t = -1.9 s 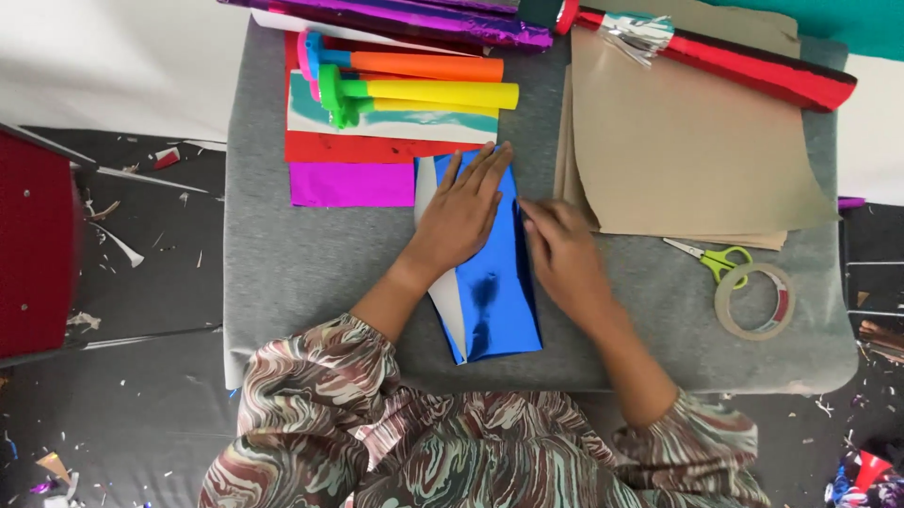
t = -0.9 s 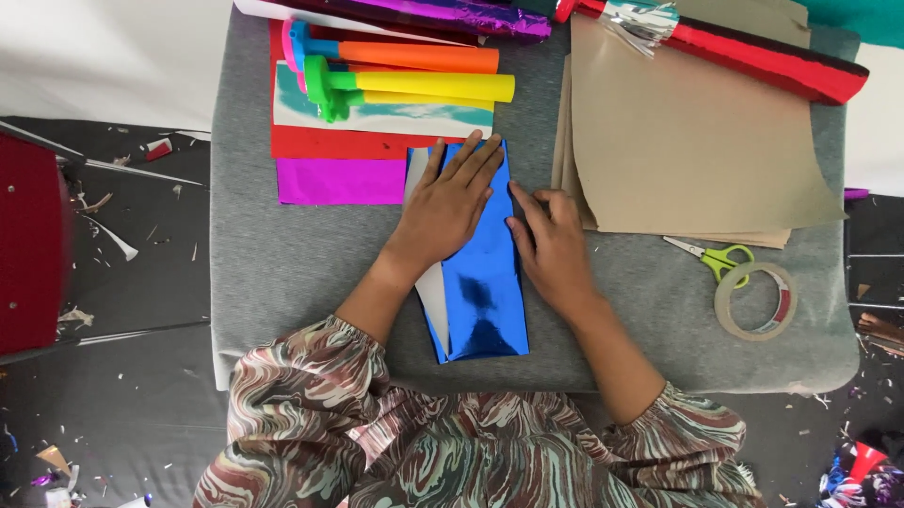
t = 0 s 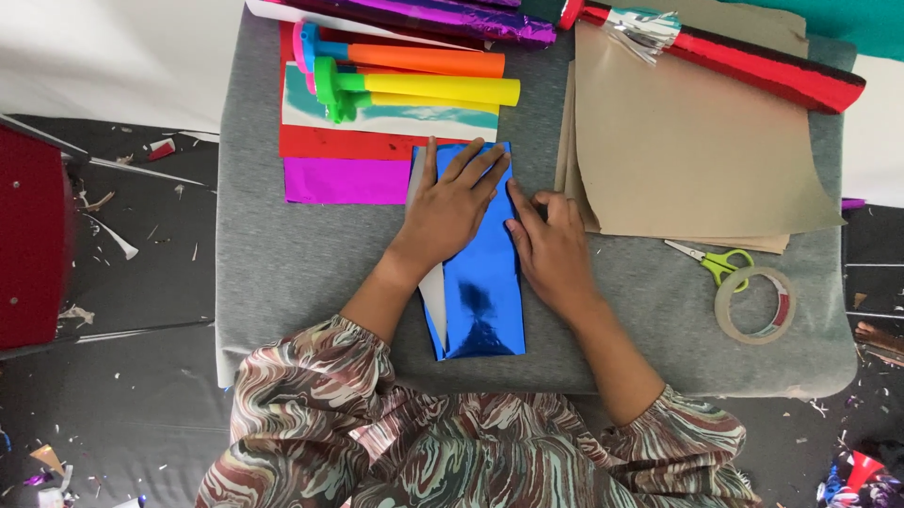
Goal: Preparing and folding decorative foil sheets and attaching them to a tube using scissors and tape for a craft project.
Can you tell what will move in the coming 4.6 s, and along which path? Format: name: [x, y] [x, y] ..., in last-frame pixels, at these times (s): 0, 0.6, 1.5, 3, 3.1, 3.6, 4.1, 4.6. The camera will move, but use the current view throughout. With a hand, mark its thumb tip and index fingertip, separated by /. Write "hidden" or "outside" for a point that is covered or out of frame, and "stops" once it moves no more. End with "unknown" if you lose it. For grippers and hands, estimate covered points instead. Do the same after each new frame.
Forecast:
blue foil sheet: [475, 257] [473, 255] [476, 263] [510, 186] [566, 112] [568, 96] [583, 114] [594, 114]
left hand: [493, 188]/[509, 157] [493, 188]/[506, 154] [457, 177]/[472, 136] [455, 209]/[433, 156] [507, 286]/[497, 256] [523, 184]/[514, 149] [536, 190]/[515, 171] [539, 193]/[534, 185]
right hand: [510, 220]/[508, 183] [517, 327]/[512, 301] [499, 253]/[522, 224] [549, 177]/[556, 157] [604, 117]/[615, 97] [629, 65]/[637, 47] [629, 90]/[661, 54] [682, 83]/[687, 62]

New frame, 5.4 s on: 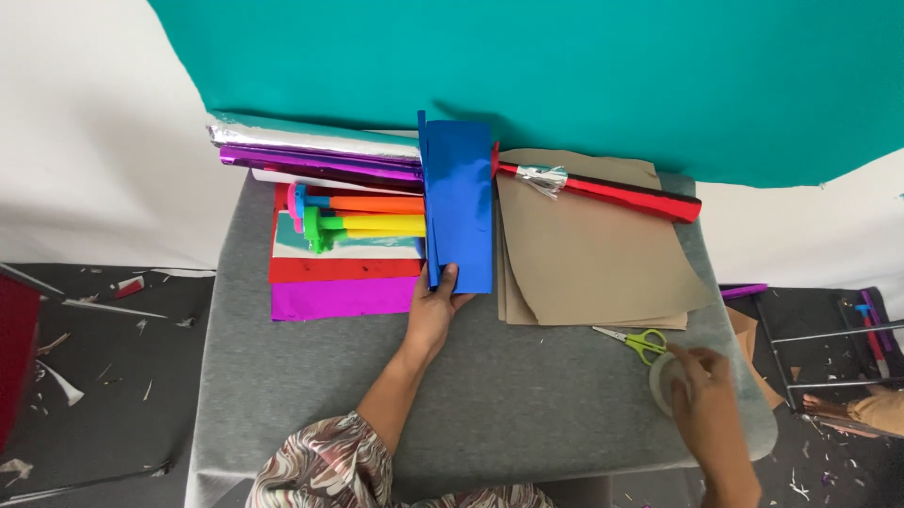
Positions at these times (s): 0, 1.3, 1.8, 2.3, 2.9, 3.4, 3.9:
blue foil sheet: [456, 206] [452, 193] [456, 196] [426, 178] [399, 167] [417, 170] [415, 167]
green-handled scissors: [634, 340] [708, 372] [655, 298] [505, 277] [478, 299] [485, 294] [485, 290]
roll of tape: [672, 384] [676, 388] [622, 320] [591, 305] stops
left hand: [451, 267]/[453, 252] [452, 268]/[451, 246] [454, 268]/[454, 249] [436, 250]/[431, 234] [420, 241]/[423, 227] [429, 245]/[431, 224] [432, 248]/[438, 229]
right hand: [670, 387]/[667, 349] [715, 390]/[726, 377] [656, 320]/[666, 307] [510, 291]/[489, 298] [496, 312]/[472, 335] [501, 303]/[474, 328] [502, 296]/[474, 323]

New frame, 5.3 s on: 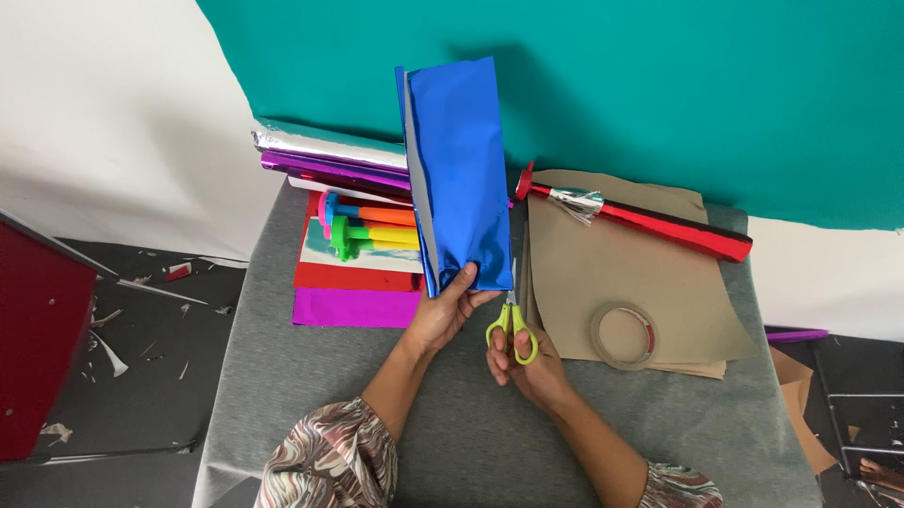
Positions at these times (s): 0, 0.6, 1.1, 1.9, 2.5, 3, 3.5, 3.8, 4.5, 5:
blue foil sheet: [458, 176] [460, 176] [474, 183] [485, 188] [489, 192] [489, 190] [487, 191] [504, 197] [513, 203] [513, 202]
green-handled scissors: [510, 312] [511, 313] [518, 310] [527, 307] [525, 308] [532, 303] [529, 304] [542, 299] stops
left hand: [472, 265]/[479, 250] [473, 269]/[479, 251] [477, 276]/[484, 257] [486, 279]/[488, 264] [488, 278]/[483, 257] [493, 277]/[486, 255] [496, 276]/[488, 255] [501, 283]/[487, 261] [498, 289]/[491, 272] [501, 292]/[492, 274]
right hand: [527, 322]/[498, 343] [525, 325]/[500, 346] [534, 321]/[502, 340] [545, 317]/[509, 335] [538, 318]/[509, 337] [550, 312]/[514, 329] [538, 316]/[514, 334] [555, 311]/[521, 328] [565, 308]/[527, 326] [559, 310]/[530, 329]

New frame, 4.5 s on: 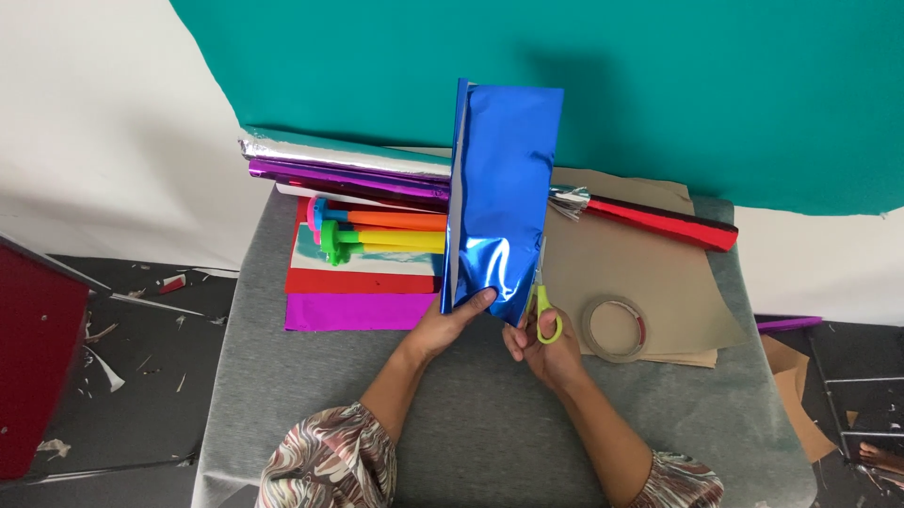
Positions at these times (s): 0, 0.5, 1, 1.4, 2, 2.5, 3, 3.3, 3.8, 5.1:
blue foil sheet: [501, 202] [501, 201] [508, 207] [507, 208] [513, 213] [511, 213] [513, 217] [510, 220] [527, 225] [489, 205]
green-handled scissors: [540, 294] [538, 294] [543, 292] [541, 293] [545, 289] [544, 286] [551, 279] [546, 278] [565, 278] [535, 235]
left hand: [489, 289]/[482, 272] [492, 292]/[484, 274] [495, 296]/[488, 273] [500, 293]/[496, 267] [491, 297]/[487, 270] [500, 300]/[489, 268] [494, 304]/[490, 275] [499, 303]/[498, 275] [504, 309]/[493, 277] [492, 284]/[486, 257]
right hand: [556, 305]/[520, 325] [551, 307]/[523, 327] [560, 307]/[526, 323] [552, 308]/[525, 326] [563, 303]/[524, 316] [558, 302]/[529, 316] [567, 293]/[529, 307] [557, 294]/[530, 309] [586, 294]/[541, 305] [548, 248]/[517, 265]

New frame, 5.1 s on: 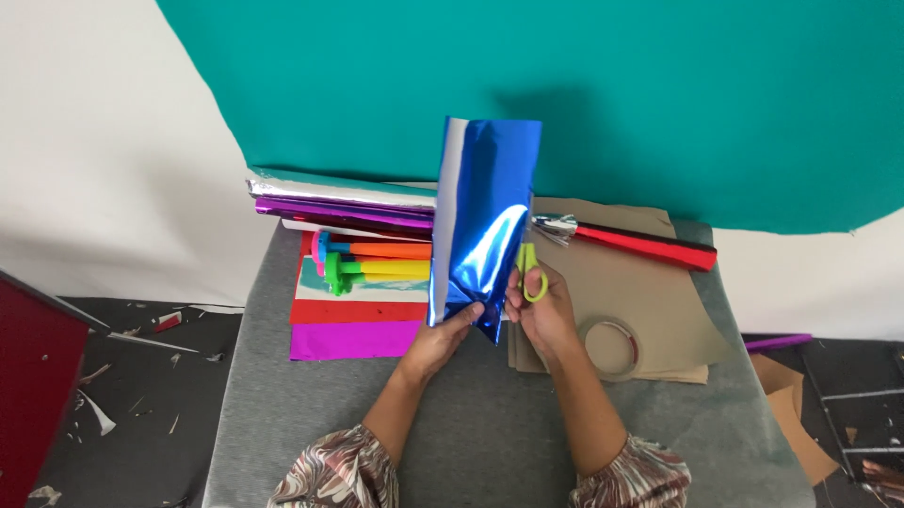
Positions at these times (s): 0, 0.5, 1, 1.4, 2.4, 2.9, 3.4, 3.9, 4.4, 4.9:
blue foil sheet: [483, 226] [489, 224] [496, 229] [496, 231] [513, 238] [512, 239] [519, 245] [524, 249] [491, 240] [448, 256]
green-handled scissors: [527, 253] [535, 243] [546, 239] [543, 239] [575, 226] [575, 224] [585, 222] [597, 219] [621, 245] [536, 390]
left hand: [489, 299]/[483, 275] [486, 303]/[481, 276] [487, 306]/[484, 279] [485, 308]/[484, 283] [492, 318]/[482, 287] [491, 321]/[480, 286] [491, 324]/[484, 290] [493, 327]/[486, 293] [488, 304]/[466, 275] [398, 303]/[384, 270]
right hand: [540, 263]/[512, 281] [551, 254]/[516, 272] [565, 248]/[523, 266] [560, 250]/[527, 268] [603, 234]/[557, 251] [598, 238]/[557, 256] [609, 235]/[567, 252] [624, 231]/[578, 250] [618, 254]/[601, 244] [562, 400]/[548, 386]

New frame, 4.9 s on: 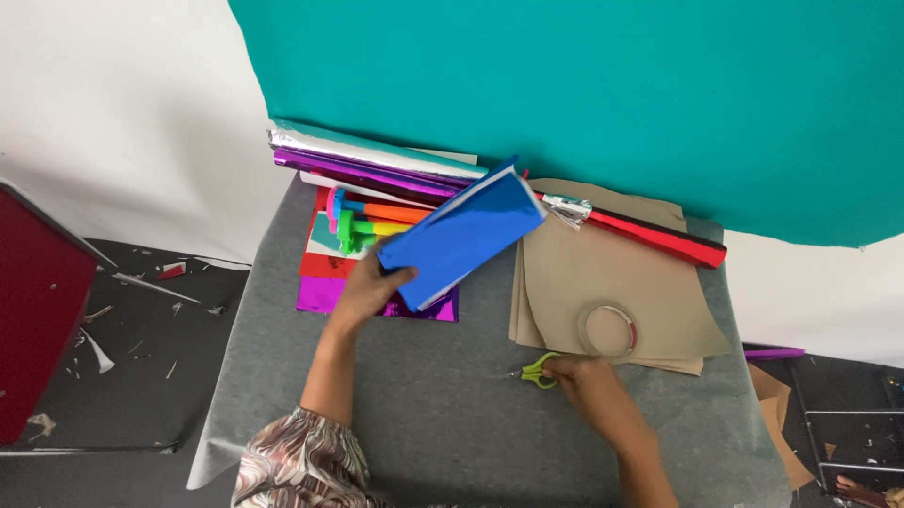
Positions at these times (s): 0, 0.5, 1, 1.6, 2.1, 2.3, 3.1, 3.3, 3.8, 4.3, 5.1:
blue foil sheet: [462, 236] [406, 221] [480, 242] [499, 262] [470, 202] [454, 183] [454, 183] [454, 183] [454, 183] [454, 183] [462, 187]
blue foil piece with white backing: hidden hidden [459, 312] [452, 357] [464, 333] [464, 338] [475, 317] [473, 318] [469, 325] [490, 285] [563, 269]
left hand: [409, 275]/[399, 243] [334, 252]/[316, 205] [451, 355]/[461, 340] [441, 319]/[454, 287] [397, 181]/[397, 165] [388, 193]/[390, 168] [451, 336]/[438, 299] [456, 298]/[449, 261] [477, 303]/[468, 292] [477, 275]/[472, 271] [449, 211]/[465, 201]
right hand: [559, 383]/[546, 370] [528, 383]/[528, 369] [493, 373]/[508, 320] [480, 372]/[466, 364] [476, 375]/[471, 371] [481, 378]/[470, 370] [487, 333]/[512, 297] [487, 337]/[520, 285] [486, 340]/[513, 291] [506, 314]/[545, 273] [583, 281]/[589, 269]

